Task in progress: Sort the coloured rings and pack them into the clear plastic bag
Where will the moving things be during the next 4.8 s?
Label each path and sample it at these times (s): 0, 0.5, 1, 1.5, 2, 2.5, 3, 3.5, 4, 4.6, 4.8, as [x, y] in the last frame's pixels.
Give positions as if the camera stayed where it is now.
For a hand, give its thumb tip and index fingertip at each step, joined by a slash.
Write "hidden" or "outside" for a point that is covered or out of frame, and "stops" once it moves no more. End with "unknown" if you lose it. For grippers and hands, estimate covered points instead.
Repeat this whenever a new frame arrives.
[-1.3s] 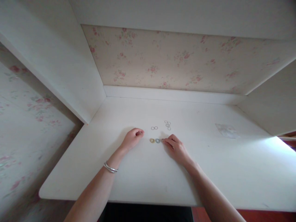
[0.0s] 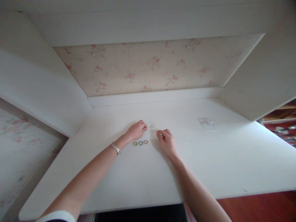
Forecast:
thin pink ring: [152, 127] [152, 127] [152, 127] [153, 127] [153, 128] [145, 141] [145, 141] [145, 141] [145, 141] [145, 141] hidden
thin green ring: [154, 130] [154, 130] [154, 130] [154, 130] [154, 130] [154, 130] [154, 130] [155, 133] [153, 140] [151, 141] [151, 141]
left hand: [146, 128]/[147, 129] [146, 141]/[147, 143] [137, 136]/[139, 136] [127, 138]/[129, 138] [127, 138]/[129, 139] [127, 139]/[129, 140] [127, 139]/[129, 141] [128, 139]/[130, 140] [128, 139]/[130, 140] [137, 138]/[139, 139] [147, 132]/[148, 133]
right hand: [159, 133]/[156, 132] [158, 133]/[156, 133] [157, 134]/[155, 134] [153, 128]/[152, 127] [152, 128]/[151, 128] [145, 142]/[144, 142] [146, 141]/[145, 140] [154, 135]/[153, 136] [153, 139]/[153, 140] [159, 133]/[158, 134] [159, 132]/[159, 133]

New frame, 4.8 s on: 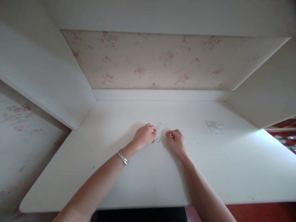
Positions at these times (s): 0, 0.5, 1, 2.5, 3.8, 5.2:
thin green ring: [158, 127] [159, 127] [161, 139] hidden hidden hidden
thin purple ring: [143, 129] [143, 129] [143, 129] [143, 129] [143, 129] [147, 141]
left hand: [156, 131]/[157, 132] [158, 130]/[158, 133] [158, 139]/[159, 142] [135, 139]/[136, 140] [143, 131]/[143, 133] [137, 134]/[138, 134]
right hand: [168, 132]/[166, 133] [168, 132]/[166, 133] [168, 133]/[166, 133] [162, 136]/[159, 136] [165, 138]/[162, 137] [161, 136]/[159, 136]

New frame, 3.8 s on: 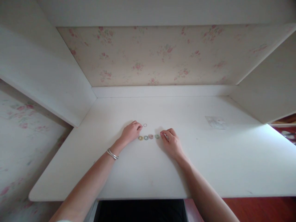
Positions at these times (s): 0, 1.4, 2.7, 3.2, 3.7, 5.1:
thin purple ring: [142, 126] [145, 138] hidden hidden hidden hidden
thin purple ring: [145, 125] [145, 125] [142, 138] [142, 138] hidden hidden
left hand: [141, 128]/[142, 129] [135, 130]/[136, 131] stops
right hand: [163, 134]/[160, 134] [159, 132]/[157, 132] [145, 138]/[144, 141] [153, 136]/[152, 136] [163, 132]/[163, 132] [185, 126]/[187, 124]

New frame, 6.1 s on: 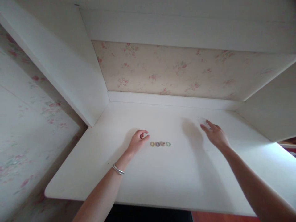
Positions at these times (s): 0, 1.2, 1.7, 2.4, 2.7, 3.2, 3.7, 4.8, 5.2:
clear plastic compartment box: [206, 125] [149, 134] [150, 131] [156, 131] stops
clear plastic lid: [206, 123] [176, 130] [188, 132] stops
left hand: [149, 136]/[148, 133] [154, 141]/[147, 125] [153, 137]/[147, 124] [157, 138]/[153, 125] [159, 138]/[155, 125] [151, 141]/[152, 138] [153, 145]/[155, 144] [157, 127]/[158, 127] [151, 128]/[152, 127]
right hand: [201, 126]/[206, 121] [181, 126]/[177, 126] [195, 133]/[194, 130] [197, 134]/[195, 134] [197, 135]/[194, 135] [195, 136]/[194, 135] [193, 137]/[192, 136] stops

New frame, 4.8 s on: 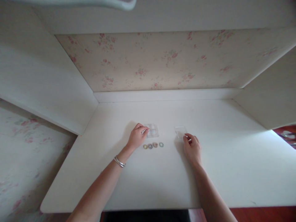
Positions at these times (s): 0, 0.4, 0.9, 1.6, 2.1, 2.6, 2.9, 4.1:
thin yellow ring: hidden [145, 147] [145, 147] [144, 147] [149, 127] [147, 129] [147, 129] hidden
thin yellow ring: hidden hidden hidden hidden [144, 147] [145, 147] [146, 147] [149, 128]
left hand: [148, 130]/[150, 129] [142, 132]/[143, 130] [137, 142]/[139, 141] [138, 144]/[141, 144] [138, 145]/[141, 145] [143, 151]/[146, 148] [145, 151]/[147, 150] [147, 128]/[148, 127]
right hand: [186, 137]/[184, 135] [185, 138]/[183, 136] [149, 154]/[145, 151] [148, 149]/[145, 149] [150, 128]/[150, 131] [156, 144]/[155, 144] [151, 154]/[148, 154] [155, 154]/[150, 155]

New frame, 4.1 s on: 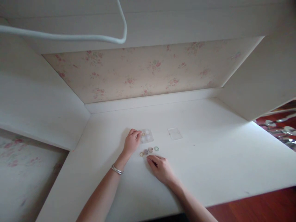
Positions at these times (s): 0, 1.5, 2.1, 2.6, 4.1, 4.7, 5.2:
thin yellow ring: [142, 154] [143, 135] stops
thin purple ring: hidden hidden [146, 152] [146, 152] [146, 152] [145, 143] [143, 140]
left hand: [140, 133]/[142, 133] [139, 159]/[141, 158] [137, 157]/[138, 158] [136, 146]/[137, 150] [135, 149]/[137, 150] [134, 149]/[137, 151] [136, 151]/[138, 153]
right hand: [150, 159]/[146, 161] [145, 137]/[143, 138] [151, 140]/[150, 140] [151, 155]/[149, 154] [148, 157]/[145, 155] [146, 147]/[144, 145] [152, 144]/[151, 142]

